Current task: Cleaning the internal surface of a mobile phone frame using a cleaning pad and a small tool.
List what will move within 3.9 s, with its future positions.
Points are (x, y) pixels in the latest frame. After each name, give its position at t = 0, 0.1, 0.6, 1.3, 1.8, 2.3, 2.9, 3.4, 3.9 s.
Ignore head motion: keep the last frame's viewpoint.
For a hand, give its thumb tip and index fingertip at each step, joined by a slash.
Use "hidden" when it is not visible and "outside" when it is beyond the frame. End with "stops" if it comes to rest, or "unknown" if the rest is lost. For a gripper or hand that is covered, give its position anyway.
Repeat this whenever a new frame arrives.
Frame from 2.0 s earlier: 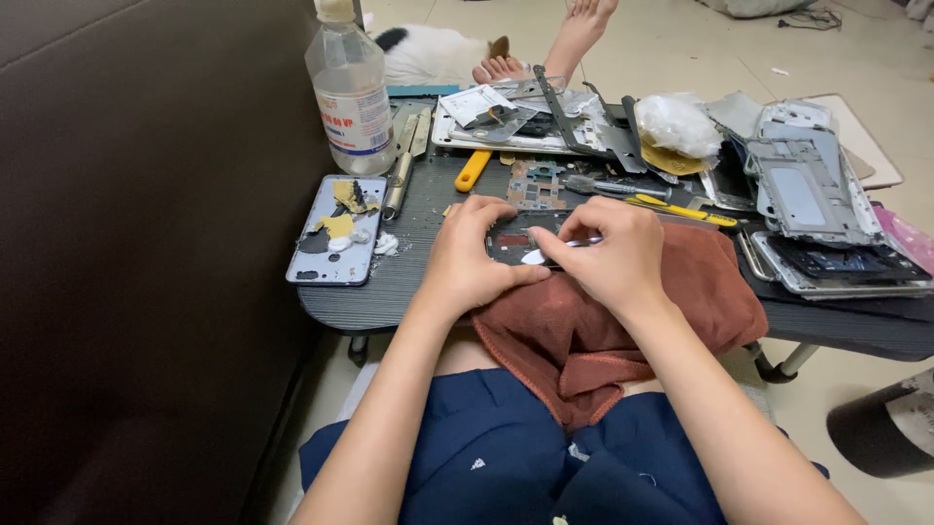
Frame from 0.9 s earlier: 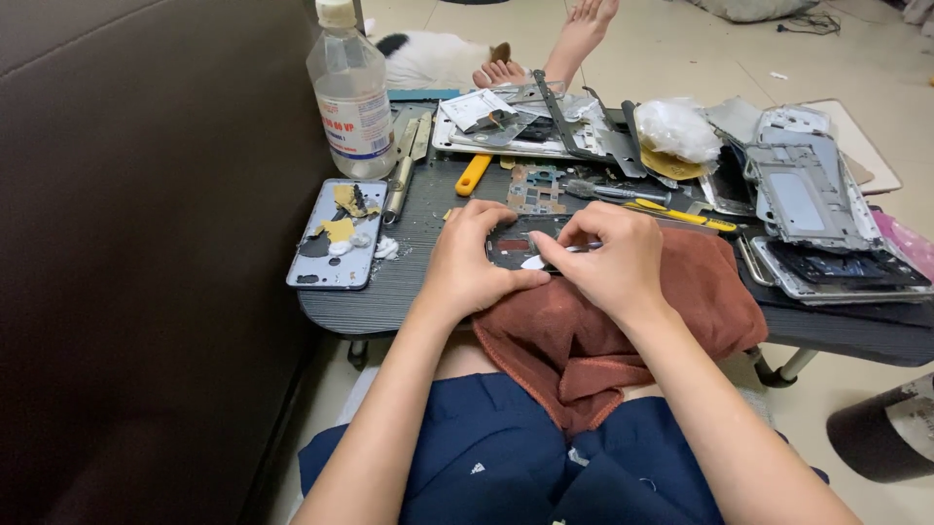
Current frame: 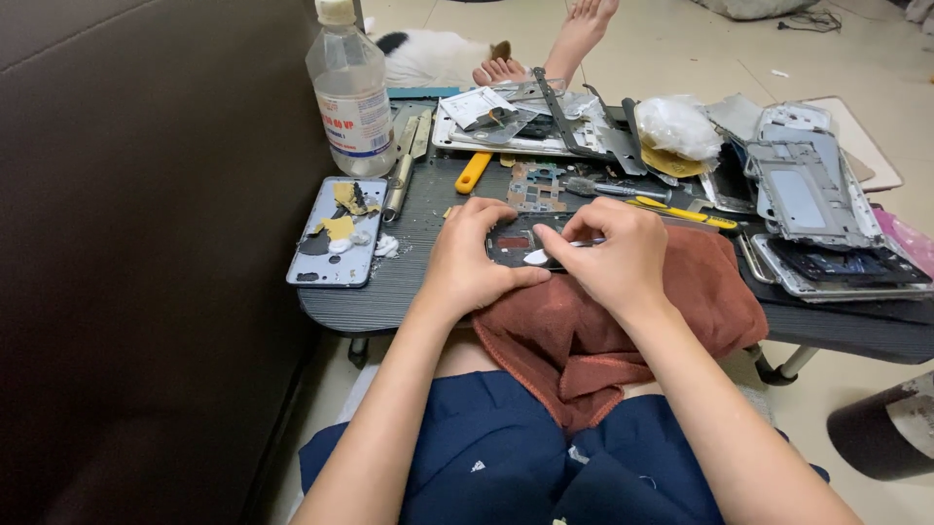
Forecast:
small metal tool with white cleaning pad tip: (539, 257) (537, 259) (537, 258) (538, 257) (537, 260) (537, 260) (538, 259) (539, 257) (520, 263)
right hand: (540, 231)/(565, 248) (539, 233)/(564, 248) (539, 232)/(565, 249) (539, 232)/(563, 248) (540, 233)/(563, 249) (540, 231)/(564, 248) (539, 233)/(564, 250) (541, 230)/(565, 247) (524, 243)/(550, 252)

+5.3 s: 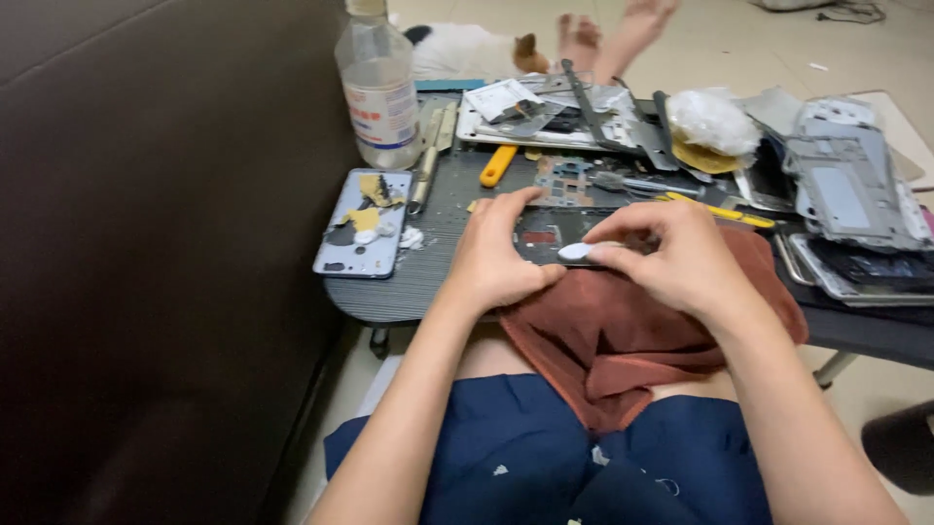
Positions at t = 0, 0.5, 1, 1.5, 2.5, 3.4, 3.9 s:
small metal tool with white cleaning pad tip: (579, 251) (555, 249) (563, 251) (575, 254) (565, 250) (564, 252) (569, 257)
right hand: (600, 261)/(591, 246) (575, 256)/(567, 247) (584, 258)/(574, 246) (597, 261)/(586, 249) stops

